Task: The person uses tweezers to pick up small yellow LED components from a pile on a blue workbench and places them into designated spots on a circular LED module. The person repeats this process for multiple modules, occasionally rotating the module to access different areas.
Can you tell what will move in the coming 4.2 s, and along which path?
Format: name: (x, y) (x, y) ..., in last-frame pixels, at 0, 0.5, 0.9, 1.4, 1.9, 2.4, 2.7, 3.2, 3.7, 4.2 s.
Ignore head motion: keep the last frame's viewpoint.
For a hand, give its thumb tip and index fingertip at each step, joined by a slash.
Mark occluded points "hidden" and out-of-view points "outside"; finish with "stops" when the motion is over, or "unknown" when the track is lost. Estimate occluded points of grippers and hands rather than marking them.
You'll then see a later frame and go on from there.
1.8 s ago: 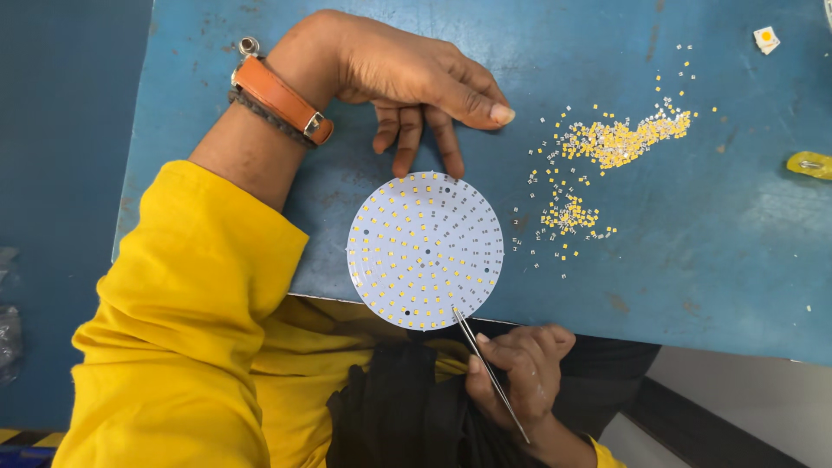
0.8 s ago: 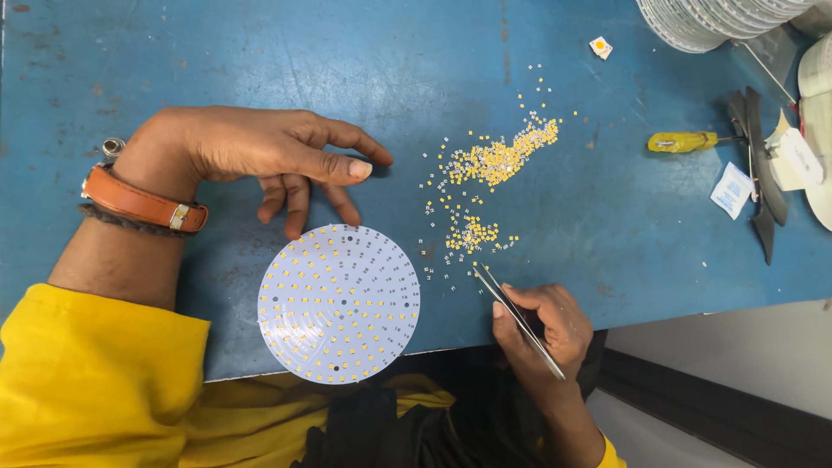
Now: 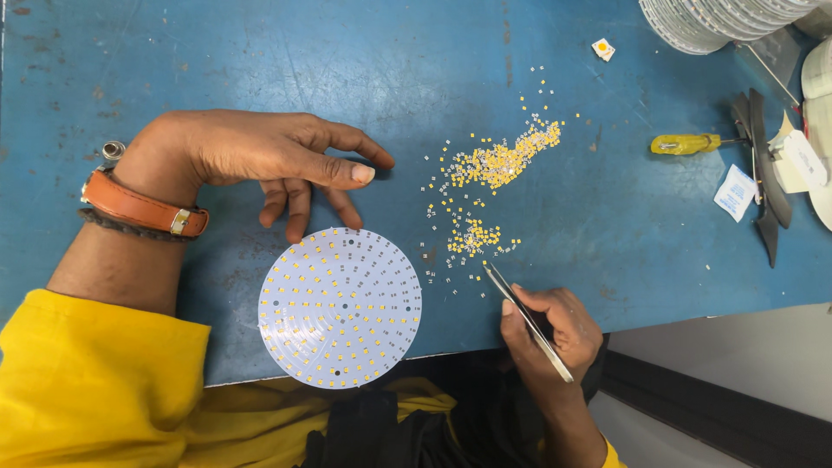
metal tweezers: (529, 322) (452, 408) (434, 418) (488, 379) (531, 335) (528, 330) (529, 329) (453, 407) (452, 405) (550, 326)
round white LED module board: (341, 307) (332, 303) (331, 303) (333, 307) (347, 305) (347, 304) (347, 305) (345, 299) (346, 298) (356, 297)
left hand: (373, 181)/(388, 163) (362, 166)/(375, 152) (361, 171)/(365, 149) (358, 171)/(381, 154) (375, 178)/(390, 161) (377, 179)/(392, 161) (379, 178)/(393, 160) (374, 162)/(383, 147) (374, 167)/(379, 142) (391, 171)/(402, 153)
right hand: (504, 299)/(517, 290) (435, 382)/(444, 378) (413, 397)/(422, 389) (465, 361)/(477, 347) (506, 316)/(519, 306) (506, 310)/(519, 300) (505, 309)/(517, 298) (431, 389)/(442, 385) (430, 384)/(440, 380) (529, 304)/(542, 296)

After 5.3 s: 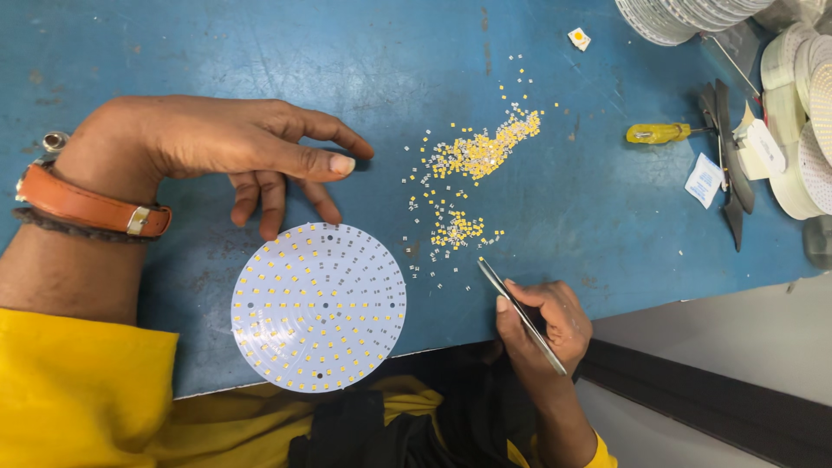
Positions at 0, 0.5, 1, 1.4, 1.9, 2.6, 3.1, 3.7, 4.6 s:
metal tweezers: (523, 316) (435, 396) (440, 395) (521, 325) (558, 289) (560, 286) (495, 348) (444, 372) (549, 285)
left hand: (357, 174)/(365, 153) (348, 170)/(352, 142) (347, 170)/(355, 146) (371, 164)/(373, 148) (373, 175)/(369, 154) (374, 174)/(371, 155) (354, 163)/(365, 141) (354, 163)/(354, 139) (374, 167)/(374, 149)
right hand: (499, 295)/(511, 288) (409, 379)/(419, 370) (413, 378)/(424, 367) (502, 307)/(509, 293) (537, 267)/(544, 258) (537, 265)/(543, 255) (470, 328)/(477, 318) (411, 357)/(420, 342) (525, 266)/(535, 252)

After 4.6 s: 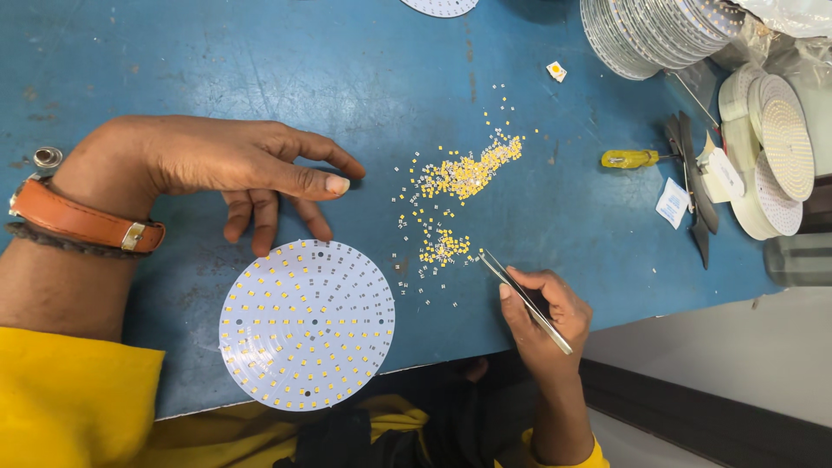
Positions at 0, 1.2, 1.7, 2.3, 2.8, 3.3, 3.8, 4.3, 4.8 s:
metal tweezers: (526, 303) (466, 370) (472, 375) (538, 281) (511, 323) (493, 345) (498, 340) (479, 366) (498, 342)
round white LED module board: (308, 324) (323, 322) (328, 323) (319, 325) (319, 327) (319, 327) (322, 327) (321, 328) (315, 328)
right hand: (503, 285)/(513, 272) (438, 366)/(442, 346) (441, 366)/(446, 350) (507, 263)/(514, 252) (480, 315)/(483, 298) (466, 340)/(467, 319) (471, 334)/(475, 314) (445, 369)/(450, 351) (467, 336)/(467, 315)

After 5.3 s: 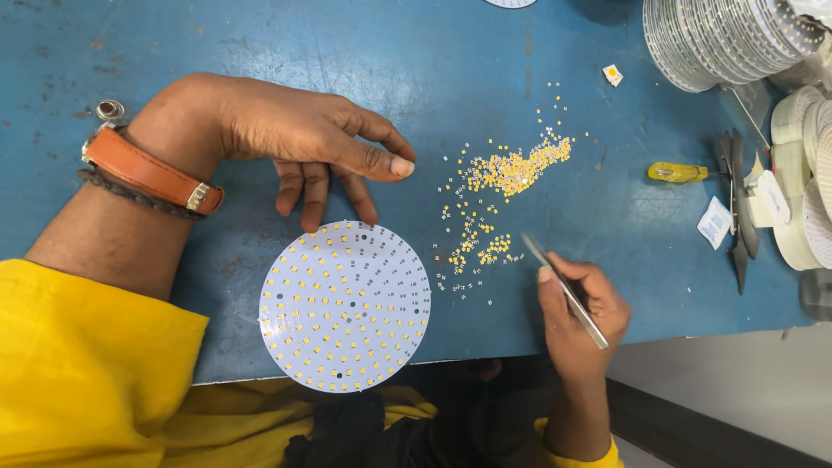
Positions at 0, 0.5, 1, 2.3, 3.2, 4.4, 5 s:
metal tweezers: (566, 291) (536, 320) (529, 331) (500, 373) (487, 387) (507, 331) (511, 342)
right hand: (540, 272)/(545, 261) (507, 306)/(515, 293) (501, 320)/(505, 301) (464, 364)/(476, 349) (456, 373)/(468, 359) (482, 320)/(489, 300) (480, 330)/(483, 305)

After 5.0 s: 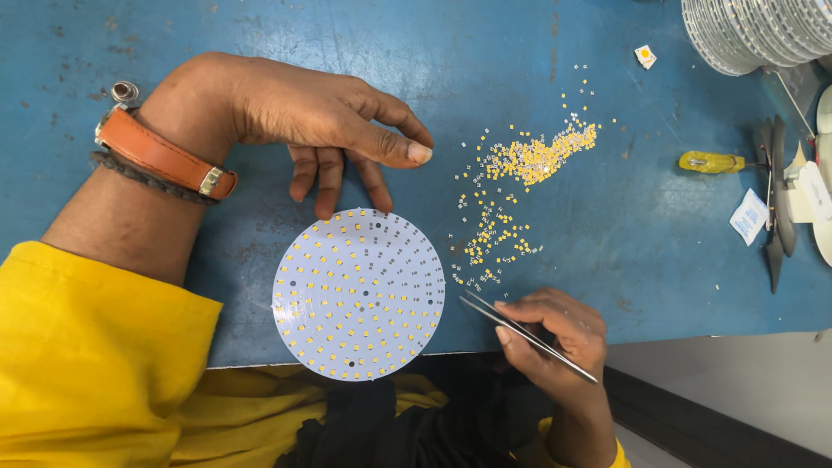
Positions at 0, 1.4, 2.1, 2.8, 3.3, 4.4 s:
metal tweezers: (529, 338) (502, 393) (499, 379) (505, 368) (560, 356) (564, 342)
round white LED module board: (359, 294) (362, 290) (363, 288) (362, 288) (365, 288) (365, 237)
left hand: (426, 162)/(417, 141) (426, 154)/(419, 138) (427, 155)/(419, 133) (425, 157)/(418, 129) (417, 125)/(416, 121) (395, 18)/(396, 45)
right hand: (497, 324)/(502, 299) (470, 371)/(484, 357) (465, 358)/(476, 349) (471, 347)/(480, 333) (542, 352)/(529, 338) (577, 346)/(555, 339)

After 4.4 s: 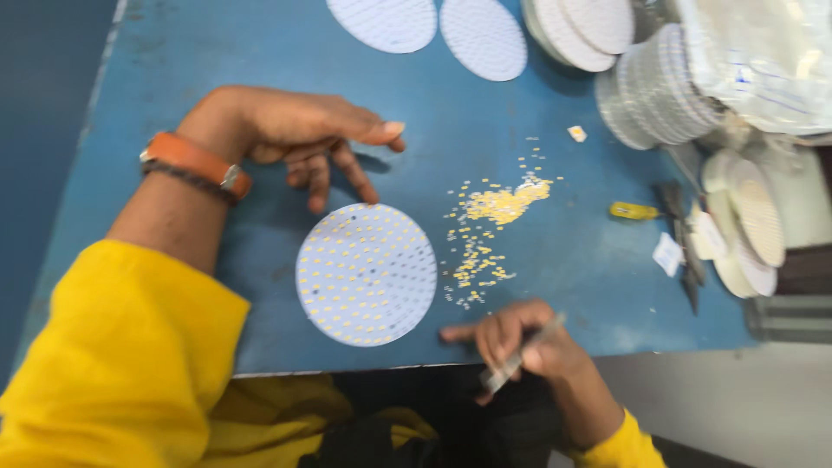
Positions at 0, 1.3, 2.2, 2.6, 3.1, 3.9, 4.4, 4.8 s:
metal tweezers: (523, 355) (549, 363) (498, 368) (497, 369) (496, 363) (439, 374) (488, 351) (493, 349)
round white LED module board: (367, 273) (380, 285) (363, 309) (362, 309) (360, 304) (356, 312) (355, 318) (358, 319)
left hand: (395, 130)/(387, 149) (428, 167)/(411, 168) (435, 203)/(420, 209) (433, 203)/(420, 205) (432, 197)/(422, 200) (421, 193)/(395, 202) (419, 197)/(397, 208) (423, 196)/(401, 206)
right hand: (531, 353)/(516, 357) (521, 355)/(523, 343) (472, 358)/(480, 341) (469, 362)/(475, 343) (468, 359)/(474, 340) (415, 359)/(420, 346) (463, 337)/(467, 324) (469, 335)/(475, 319)

